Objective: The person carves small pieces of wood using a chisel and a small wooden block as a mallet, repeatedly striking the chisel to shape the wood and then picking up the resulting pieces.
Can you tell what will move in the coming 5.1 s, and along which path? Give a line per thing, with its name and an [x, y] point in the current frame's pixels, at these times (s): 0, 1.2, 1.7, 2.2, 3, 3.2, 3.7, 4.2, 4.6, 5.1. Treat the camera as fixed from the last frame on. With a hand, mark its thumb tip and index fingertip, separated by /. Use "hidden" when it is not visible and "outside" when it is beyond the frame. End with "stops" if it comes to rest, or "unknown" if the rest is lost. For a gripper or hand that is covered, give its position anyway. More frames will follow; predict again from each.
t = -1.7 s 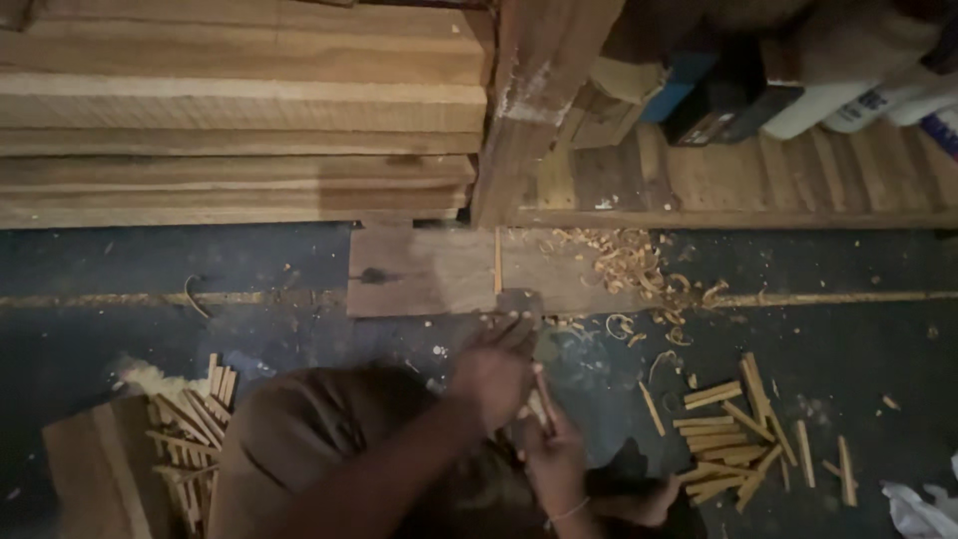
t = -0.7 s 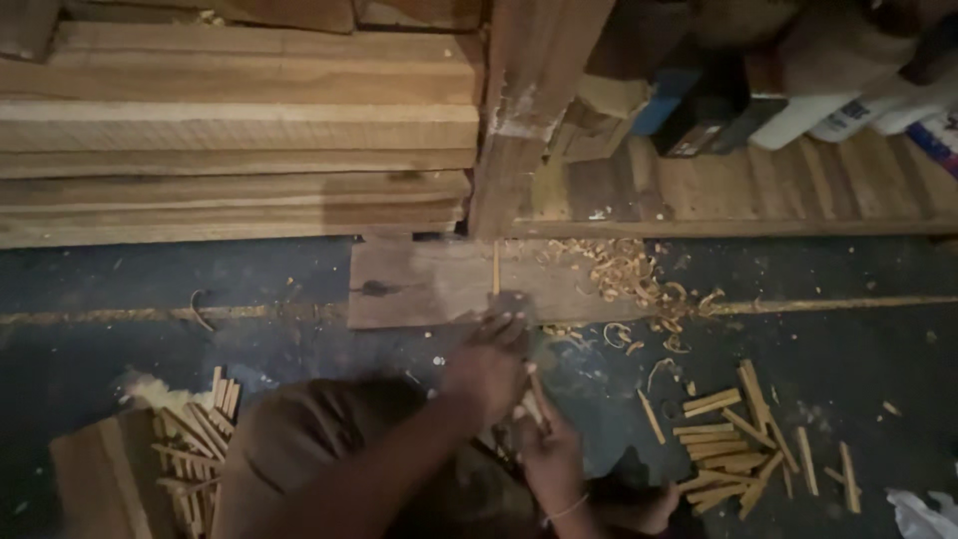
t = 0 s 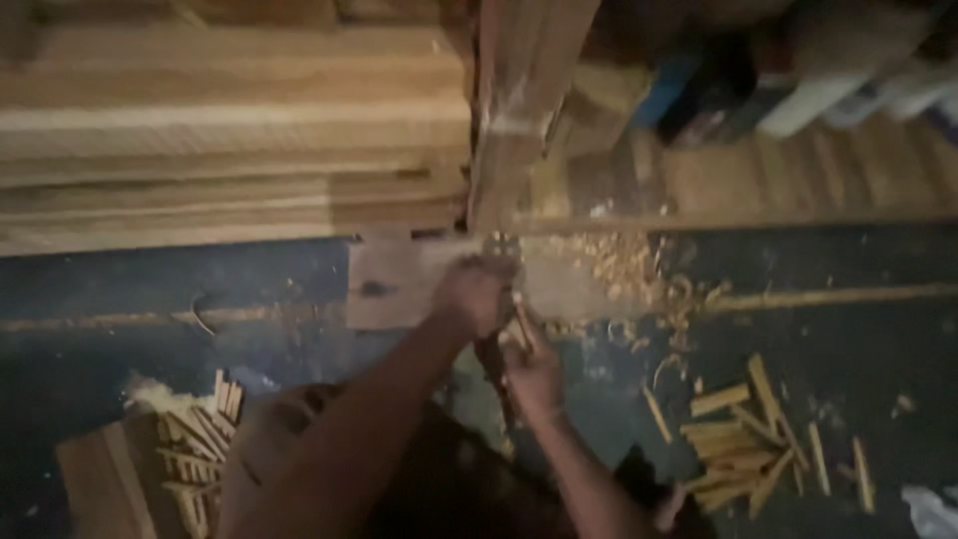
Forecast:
wide chisel with wooden handle: [512, 292] [700, 451] [668, 469] [913, 472] [814, 437] [846, 428] [889, 386] [935, 403] [871, 378] [868, 383]
thin wooden peg: hidden hidden hidden hidden hidden hidden hidden [567, 323] [563, 300] [557, 273]
heap of curled wood shavings: [626, 266] [626, 266] [626, 266] [626, 266] [626, 266] [626, 266] [626, 266] [626, 266] [608, 273] [706, 310]
left hand: [508, 300]/[514, 266] [516, 435]/[528, 384] [534, 442]/[538, 405] [544, 458]/[550, 430] [756, 486]/[749, 462] [736, 490]/[726, 464] [749, 501]/[739, 474] [550, 321]/[538, 285] [549, 292]/[543, 285] [568, 293]/[558, 295]
right hand: [501, 328]/[522, 288] [692, 490]/[704, 449] [657, 514]/[640, 478] [848, 520]/[855, 497] [790, 472]/[796, 457] [815, 462]/[824, 448] [822, 399]/[826, 388] [850, 400]/[849, 393] [802, 397]/[809, 386] [802, 397]/[806, 386]

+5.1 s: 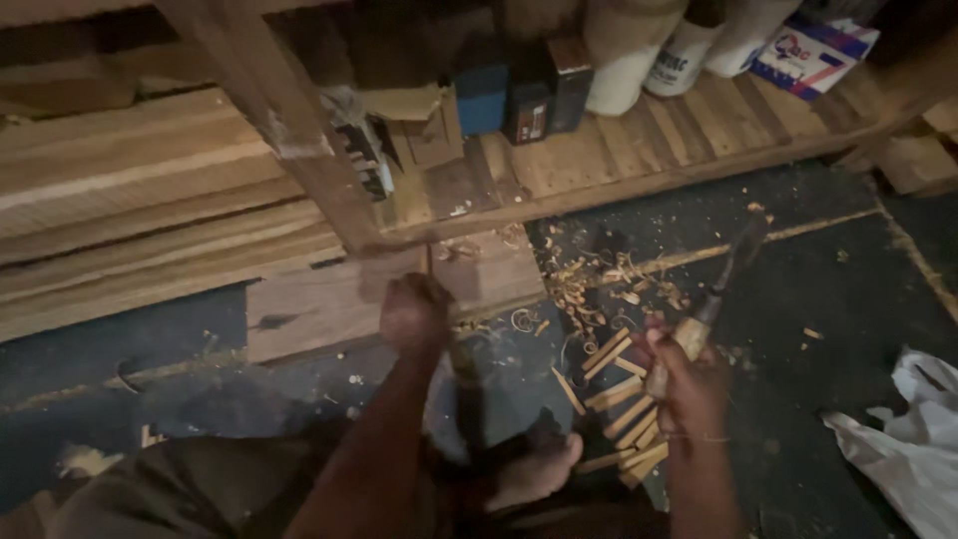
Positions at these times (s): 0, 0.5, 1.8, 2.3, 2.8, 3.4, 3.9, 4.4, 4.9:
wide chisel with wooden handle: [708, 307] [705, 301] [522, 333] [498, 337] [457, 378] [430, 383] [428, 383] [414, 382] [406, 384]
thin wooden peg: [428, 269] hidden [333, 270] [351, 283] [362, 281] stops
left hand: [442, 286]/[436, 290] [429, 296]/[401, 288] [333, 296]/[328, 291] [351, 305]/[351, 299] [370, 289]/[349, 282] [371, 287]/[356, 287] [369, 288]/[352, 288] [378, 290]/[355, 287] [396, 368]/[397, 355]
right hand: [655, 335]/[662, 324] [650, 332]/[651, 322] [516, 362]/[521, 363] [496, 359]/[497, 361] [451, 409]/[458, 401] [424, 417]/[440, 383] [425, 417]/[441, 382] [414, 416]/[428, 380] [406, 420]/[412, 377]

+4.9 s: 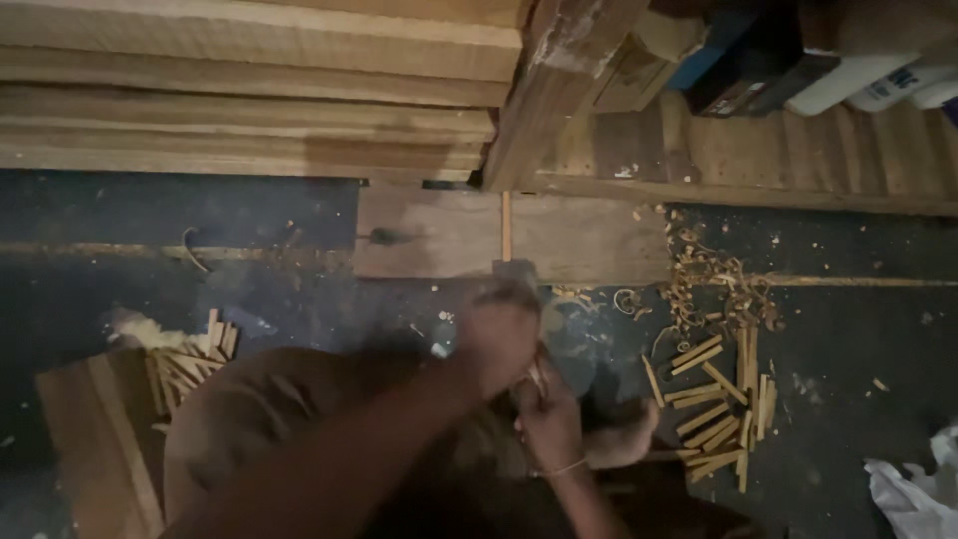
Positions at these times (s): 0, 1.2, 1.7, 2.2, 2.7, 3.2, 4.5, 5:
wide chisel with wooden handle: [528, 346] [544, 359] [563, 334] [679, 390] [696, 435] outside [557, 308] [561, 331]
thin wooden peg: [506, 226] [543, 286] [553, 251] [572, 348] [605, 518] outside [504, 216] [510, 221]
left hand: [523, 327]/[520, 312] [538, 363]/[546, 323] [527, 270]/[523, 257] [575, 250]/[543, 218] [625, 534]/[624, 487] outside [510, 240]/[492, 229] [522, 225]/[477, 204]
right hand: [526, 385]/[533, 340] [540, 393]/[551, 362] [577, 377]/[568, 339] [693, 431]/[684, 395] [701, 487]/[698, 430] outside [550, 343]/[566, 316] [556, 366]/[572, 333]

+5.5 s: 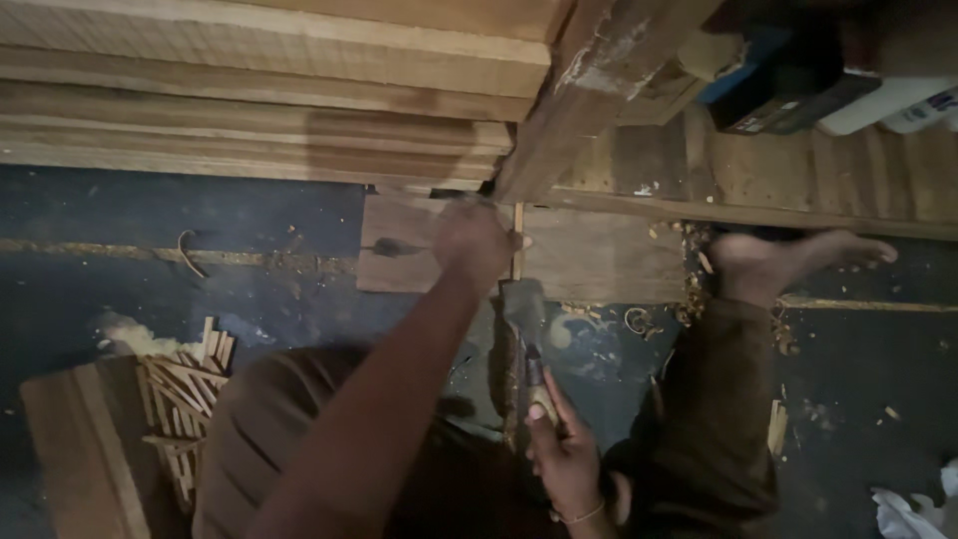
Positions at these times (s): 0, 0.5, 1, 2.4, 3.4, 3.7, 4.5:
wide chisel with wooden handle: [533, 364] [535, 370] [535, 367] [556, 351] [559, 448] [667, 424] [588, 417]
thin wooden peg: [518, 240] [516, 245] [520, 246] [550, 324] [570, 391] [577, 449] [540, 272]
left hand: [531, 244]/[492, 226] [528, 246]/[490, 225] [534, 373]/[536, 336] [538, 346]/[530, 305] [572, 411]/[568, 391] [566, 461]/[574, 449] [534, 285]/[530, 273]
right hand: [534, 409]/[548, 373] [532, 408]/[549, 374] [532, 414]/[545, 371] [557, 391]/[565, 359] [586, 474]/[572, 435] [670, 464]/[658, 425] [599, 456]/[593, 419]

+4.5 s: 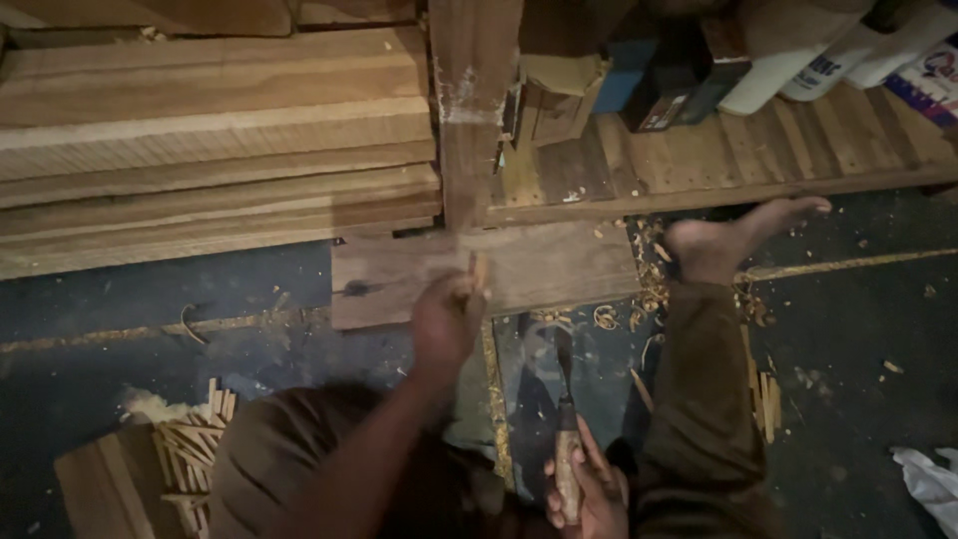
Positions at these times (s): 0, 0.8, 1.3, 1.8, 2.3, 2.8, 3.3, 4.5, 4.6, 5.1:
wide chisel with wooden handle: [567, 415] [532, 366] [514, 373] [508, 371] [504, 361] [491, 287] [504, 373] [495, 316] [495, 299] [526, 394]
thin wooden peg: [479, 280] [471, 258] [469, 256] [461, 256] [457, 245] stops
left hand: [480, 294]/[475, 283] [466, 260]/[459, 258] [472, 261]/[456, 257] [469, 261]/[460, 261] [502, 386]/[498, 340] [488, 305]/[492, 268] [505, 388]/[495, 341] [489, 346]/[492, 287] [489, 304]/[493, 273] [514, 406]/[521, 353]
right hand: [579, 450]/[576, 417] [532, 398]/[546, 368] [517, 406]/[530, 378] [513, 407]/[525, 373] [514, 406]/[522, 372] [492, 326]/[505, 297] [510, 416]/[523, 384] [496, 357]/[510, 329] [492, 333]/[502, 310] [526, 422]/[538, 396]

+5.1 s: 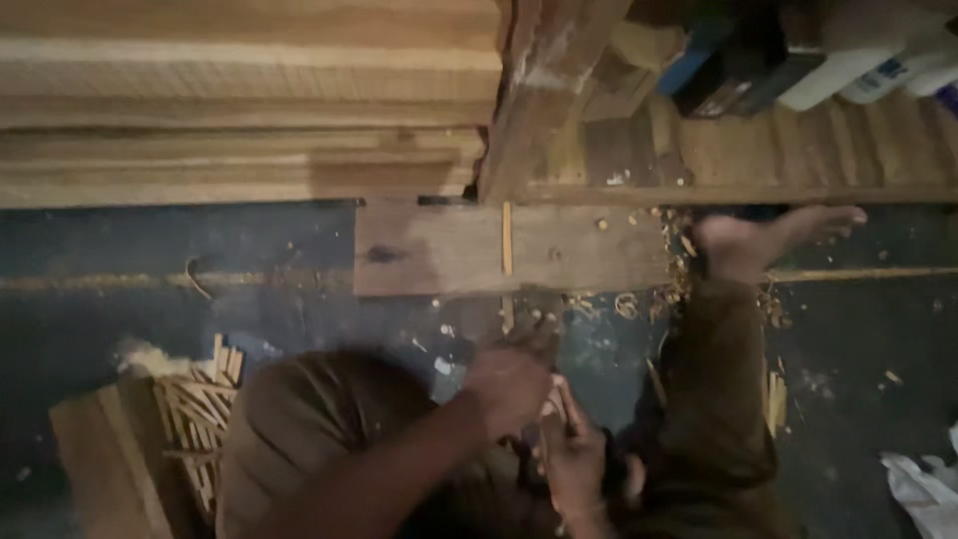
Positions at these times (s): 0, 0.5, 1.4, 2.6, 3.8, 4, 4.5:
wide chisel with wooden handle: [549, 380] [526, 357] [522, 282] [514, 278] [568, 330] stops
thin wooden peg: [507, 238] [507, 238] [507, 238] hidden [511, 214] [518, 218] [525, 244]
left hand: [540, 392]/[549, 338] [527, 368]/[524, 317] [513, 288]/[525, 248] [507, 280]/[521, 242] [508, 242]/[512, 206] [506, 239]/[506, 193] [518, 261]/[506, 218]
right hand: [547, 409]/[558, 382] [523, 397]/[534, 366] [513, 317]/[527, 291] [512, 310]/[523, 283] [568, 357]/[577, 333] stops

